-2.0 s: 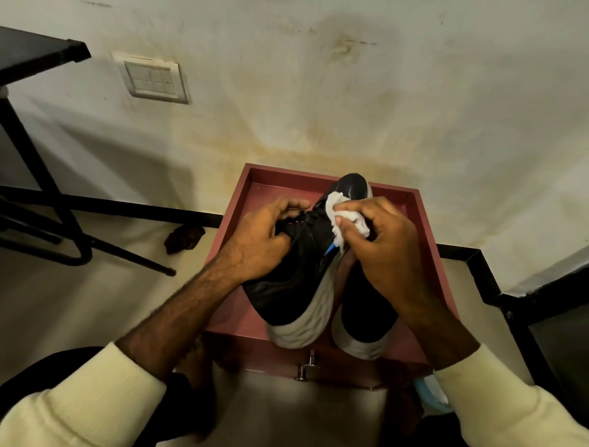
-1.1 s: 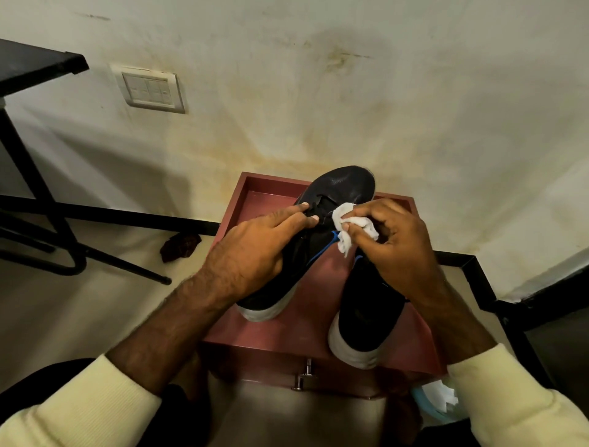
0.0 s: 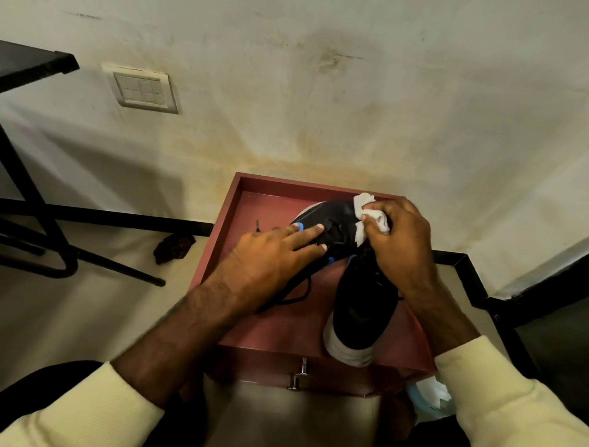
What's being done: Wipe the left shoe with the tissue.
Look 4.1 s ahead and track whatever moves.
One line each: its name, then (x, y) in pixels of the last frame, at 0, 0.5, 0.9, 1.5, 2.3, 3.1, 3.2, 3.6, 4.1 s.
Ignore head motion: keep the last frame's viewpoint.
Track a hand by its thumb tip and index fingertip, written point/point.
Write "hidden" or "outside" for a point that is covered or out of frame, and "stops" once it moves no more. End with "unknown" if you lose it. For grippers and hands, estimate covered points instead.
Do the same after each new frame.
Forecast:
black sneaker with blue logo: (308, 244) (298, 254) (297, 252) (293, 265) (293, 260) (296, 269) (301, 266) (266, 276) (261, 279)
crumpled white tissue: (368, 216) (338, 231) (342, 225) (366, 238) (343, 219) (362, 226) (348, 229) (331, 236) (291, 248)
left hand: (298, 265)/(319, 246) (300, 283)/(317, 264) (298, 281)/(320, 259) (286, 253)/(319, 230) (292, 259)/(318, 234) (291, 263)/(326, 241) (295, 265)/(325, 241) (314, 295)/(322, 265) (304, 301)/(308, 290)
right hand: (371, 216)/(368, 208) (344, 234)/(337, 227) (345, 231)/(338, 221) (370, 233)/(363, 227) (347, 230)/(336, 215) (365, 232)/(353, 220) (352, 233)/(342, 221) (329, 239)/(323, 227) (299, 246)/(288, 233)

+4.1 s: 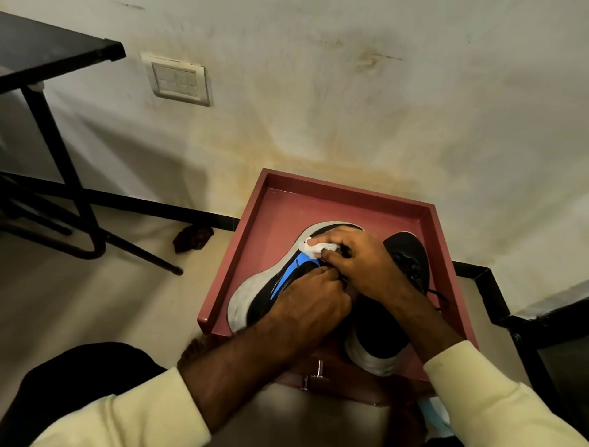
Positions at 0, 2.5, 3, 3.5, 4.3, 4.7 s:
black sneaker with blue logo: (285, 277) hidden hidden (289, 297) (296, 257) (300, 283)
crumpled white tissue: (318, 248) (305, 274) (309, 247) (285, 266) (347, 238) (360, 221)
right hand: (326, 247)/(316, 233) (308, 266)/(290, 269) (317, 243)/(302, 235) (294, 261)/(276, 256) (355, 245)/(350, 243) (366, 228)/(363, 223)

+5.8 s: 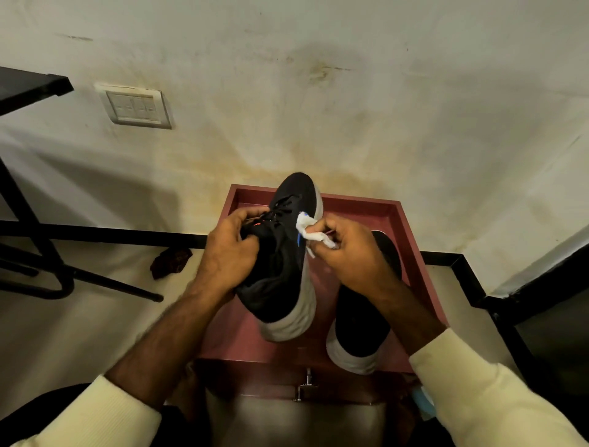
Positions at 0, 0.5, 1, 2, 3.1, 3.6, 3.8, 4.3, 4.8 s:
black sneaker with blue logo: (283, 258) (265, 246) (249, 238) (278, 254) (288, 265) (284, 268) (282, 251) (260, 261) (269, 285)
crumpled white tissue: (313, 230) (300, 262) (272, 281) (322, 229) (372, 196) (384, 196) (335, 236) (303, 253) (318, 238)
left hand: (252, 240)/(268, 212) (237, 236)/(247, 212) (221, 234)/(232, 211) (260, 221)/(276, 209) (277, 235)/(290, 214) (273, 234)/(287, 214) (264, 227)/(277, 204) (241, 237)/(257, 210) (274, 258)/(283, 232)
right hand: (313, 241)/(309, 236) (316, 267)/(303, 261) (290, 294)/(275, 288) (328, 235)/(328, 223) (371, 201)/(372, 191) (373, 203)/(375, 193) (328, 243)/(327, 233) (304, 271)/(295, 250) (325, 241)/(318, 243)

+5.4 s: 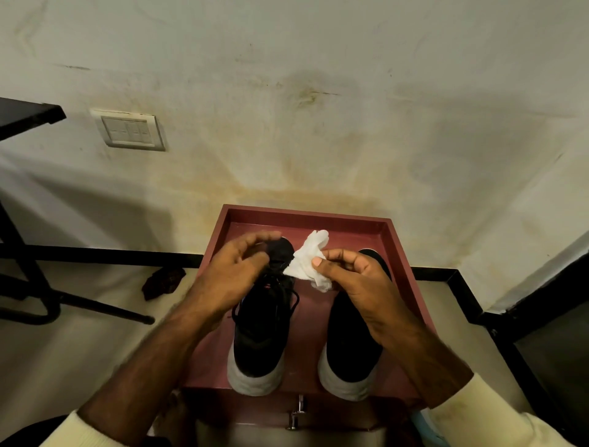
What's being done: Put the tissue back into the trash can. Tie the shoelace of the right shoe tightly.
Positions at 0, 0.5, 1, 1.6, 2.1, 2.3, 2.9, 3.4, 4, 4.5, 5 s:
crumpled white tissue: (311, 261) (361, 237) (408, 348) (410, 355) stops
left hand: (275, 258)/(285, 239) (283, 258)/(283, 257) (345, 291)/(339, 285) (336, 281)/(343, 282) (311, 259)/(327, 269) (308, 261)/(320, 273) (299, 234)/(293, 235) (330, 273)/(314, 287) (352, 259)/(366, 228) (354, 266)/(350, 262) (352, 260)/(338, 270)
right hand: (317, 262)/(314, 259) (364, 237)/(370, 232) (400, 329)/(409, 331) (395, 296)/(401, 318) (416, 277)/(437, 297) (418, 284)/(441, 302) (406, 270)/(420, 284) (389, 261)/(390, 253) (358, 266)/(363, 257) (356, 276)/(357, 245) (351, 283)/(360, 295)

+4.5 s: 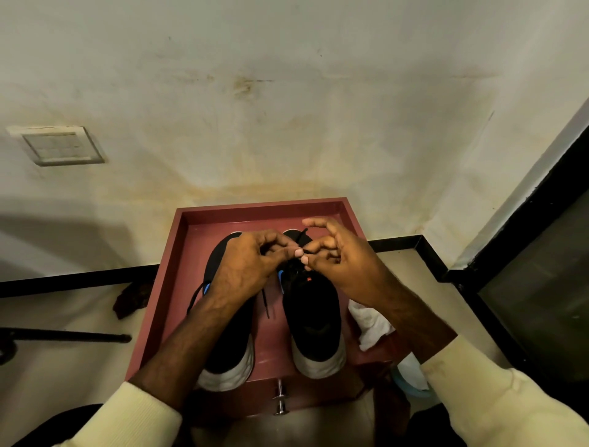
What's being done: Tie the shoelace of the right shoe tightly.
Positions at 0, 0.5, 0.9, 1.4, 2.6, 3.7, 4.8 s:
left hand: (302, 249)/(298, 246) (301, 244)/(290, 256) (288, 251)/(271, 266) (268, 277)/(254, 270) (298, 253)/(301, 246) (304, 251)/(302, 245) (304, 260)/(303, 260)
right hand: (305, 258)/(304, 228) (301, 266)/(312, 276) (336, 239)/(330, 255) (353, 263)/(354, 274) (317, 248)/(315, 238) (302, 263)/(308, 242) (311, 262)/(309, 267)

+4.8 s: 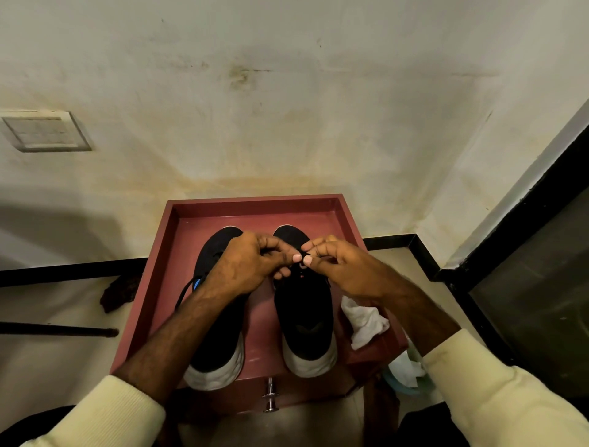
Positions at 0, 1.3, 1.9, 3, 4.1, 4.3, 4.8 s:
black sneaker with blue logo: (217, 312) (217, 312) (217, 312) (202, 306) (194, 311) (194, 311) (200, 311)
left hand: (298, 257)/(297, 257) (257, 262)/(251, 264) (217, 229)/(214, 234) (168, 275)/(160, 291) (220, 216)/(224, 211) (240, 217)/(238, 212) (237, 227)/(215, 243)
right hand: (305, 259)/(303, 264) (336, 262)/(344, 270) (330, 233)/(335, 240) (257, 251)/(243, 256) (238, 230)/(233, 237) (226, 247)/(217, 255) (224, 251)/(218, 266)

